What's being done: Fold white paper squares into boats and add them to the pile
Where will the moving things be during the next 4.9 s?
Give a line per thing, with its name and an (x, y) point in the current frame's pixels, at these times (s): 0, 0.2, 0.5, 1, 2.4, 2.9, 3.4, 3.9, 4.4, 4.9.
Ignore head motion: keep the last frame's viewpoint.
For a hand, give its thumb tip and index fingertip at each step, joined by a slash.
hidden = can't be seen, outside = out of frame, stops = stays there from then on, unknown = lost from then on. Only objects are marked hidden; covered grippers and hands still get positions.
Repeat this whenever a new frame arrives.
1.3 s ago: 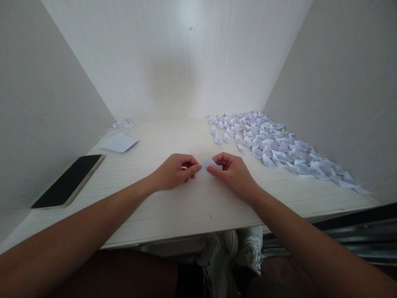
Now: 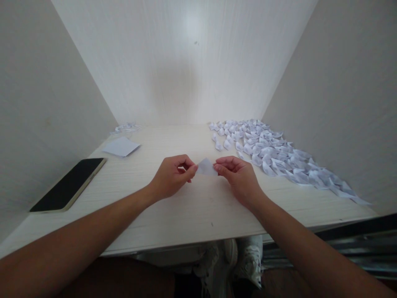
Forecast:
folded white paper: (207, 167) (206, 169) (205, 171) (208, 169) (207, 161) (210, 162) (208, 162) (208, 162) (207, 158) (207, 176)
left hand: (200, 167)/(194, 173) (200, 170)/(195, 175) (200, 173)/(194, 178) (199, 171)/(201, 170) (201, 165)/(198, 163) (205, 165)/(198, 163) (207, 166)/(198, 162) (204, 164)/(195, 159) (195, 154)/(194, 154) (198, 171)/(198, 156)
right hand: (212, 166)/(216, 163) (211, 168)/(214, 166) (213, 171)/(212, 171) (215, 168)/(216, 167) (214, 164)/(216, 166) (209, 168)/(215, 161) (210, 168)/(215, 164) (212, 165)/(212, 169) (217, 164)/(216, 163) (218, 176)/(219, 171)

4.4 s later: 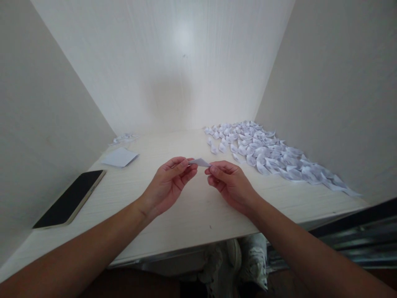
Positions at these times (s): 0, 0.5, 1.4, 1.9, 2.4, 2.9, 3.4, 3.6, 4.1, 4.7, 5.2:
folded white paper: (200, 163) (201, 179) (201, 183) (201, 177) (202, 195) (205, 205) (203, 177) (201, 164) (201, 158) (189, 164) (177, 168)
left hand: (188, 160)/(187, 160) (192, 175)/(191, 161) (194, 179)/(197, 180) (191, 176)/(198, 178) (194, 192)/(193, 194) (196, 203)/(198, 206) (194, 167)/(198, 170) (191, 153)/(201, 151) (183, 149)/(202, 126) (165, 146)/(180, 113) (198, 196)/(172, 103)
right hand: (210, 168)/(209, 167) (211, 179)/(212, 174) (214, 179)/(206, 181) (218, 177)/(205, 179) (218, 189)/(207, 192) (218, 196)/(212, 203) (214, 173)/(210, 178) (210, 160)/(206, 159) (203, 152)/(196, 151) (178, 166)/(178, 159) (179, 166)/(178, 162)

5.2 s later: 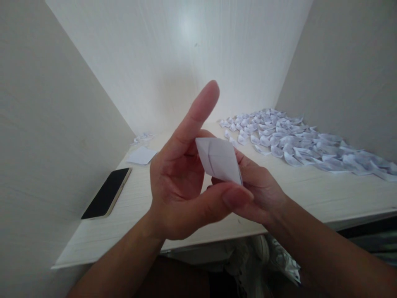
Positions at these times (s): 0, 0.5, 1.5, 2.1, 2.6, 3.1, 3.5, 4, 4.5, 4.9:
folded white paper: (220, 161) (210, 158) (239, 180) (234, 158) (239, 158) (244, 164) (247, 167) (242, 167) (240, 159) (239, 166)
left hand: (258, 190)/(217, 86) (259, 171)/(219, 104) (235, 171)/(221, 175) (235, 159)/(230, 158) (240, 160)/(230, 144) (241, 162)/(242, 158) (237, 166)/(242, 168) (239, 166)/(244, 166) (235, 163)/(246, 165) (233, 163)/(243, 167)
right hand: (218, 159)/(212, 155) (209, 154)/(204, 153) (246, 166)/(240, 165) (238, 160)/(234, 156) (238, 165)/(238, 160) (239, 169)/(240, 162) (241, 172)/(242, 167) (244, 170)/(241, 170) (243, 165)/(241, 164) (237, 167)/(236, 166)

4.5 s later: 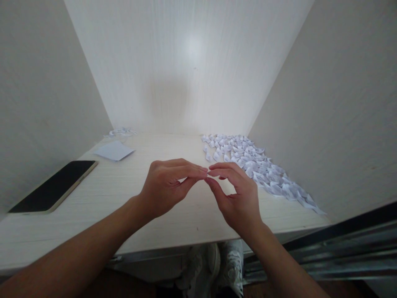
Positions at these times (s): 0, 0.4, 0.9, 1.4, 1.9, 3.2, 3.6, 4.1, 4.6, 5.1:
folded white paper: (208, 172) (206, 178) (207, 178) (208, 178) (200, 179) (200, 174) (195, 169) (193, 173) (202, 178) (190, 180)
left hand: (203, 174)/(210, 177) (201, 174)/(208, 178) (202, 176)/(207, 181) (203, 174)/(205, 177) (206, 172)/(202, 170) (202, 169)/(201, 164) (197, 162)/(194, 156) (198, 165)/(195, 159) (204, 182)/(199, 170) (187, 188)/(191, 182)
right hand: (210, 177)/(207, 176) (205, 179)/(204, 177) (208, 176)/(203, 178) (206, 177)/(209, 175) (205, 177)/(211, 172) (187, 173)/(187, 167) (188, 174)/(190, 179) (194, 174)/(192, 184) (206, 175)/(206, 183) (191, 177)/(196, 180)

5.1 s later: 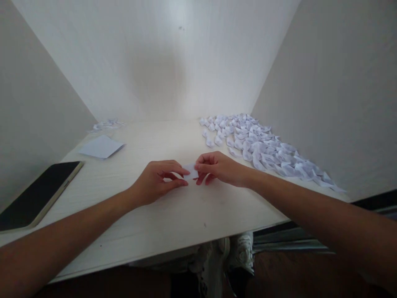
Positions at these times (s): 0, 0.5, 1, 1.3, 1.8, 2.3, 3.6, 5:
folded white paper: (190, 172) (185, 172) (186, 170) (187, 167) (187, 166) (187, 167) (186, 164) (184, 167)
left hand: (188, 183)/(191, 175) (183, 179)/(186, 168) (181, 173)/(186, 163) (182, 172)/(186, 162) (183, 172)/(186, 162) (184, 171)/(185, 162) (186, 168)/(186, 166) (187, 165)/(175, 164)
right hand: (191, 168)/(197, 172) (188, 168)/(187, 162) (190, 174)/(188, 164) (191, 171)/(188, 163) (191, 169)/(190, 163) (188, 173)/(190, 163) (188, 165)/(187, 168) (183, 165)/(189, 161)

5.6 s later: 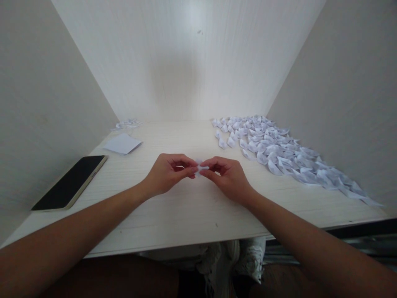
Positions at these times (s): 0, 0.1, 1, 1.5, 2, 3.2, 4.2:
folded white paper: (200, 167) (198, 168) (200, 166) (199, 164) (200, 166) (197, 174) (198, 159)
left hand: (199, 170)/(198, 167) (199, 173)/(199, 167) (199, 170)/(201, 163) (199, 168)/(199, 162) (201, 169)/(198, 167) (200, 170)/(198, 163) (193, 157)/(195, 153)
right hand: (199, 171)/(199, 167) (198, 173)/(200, 167) (202, 167)/(201, 165) (197, 167)/(199, 164) (196, 167)/(198, 166) (199, 170)/(199, 175) (202, 160)/(201, 160)

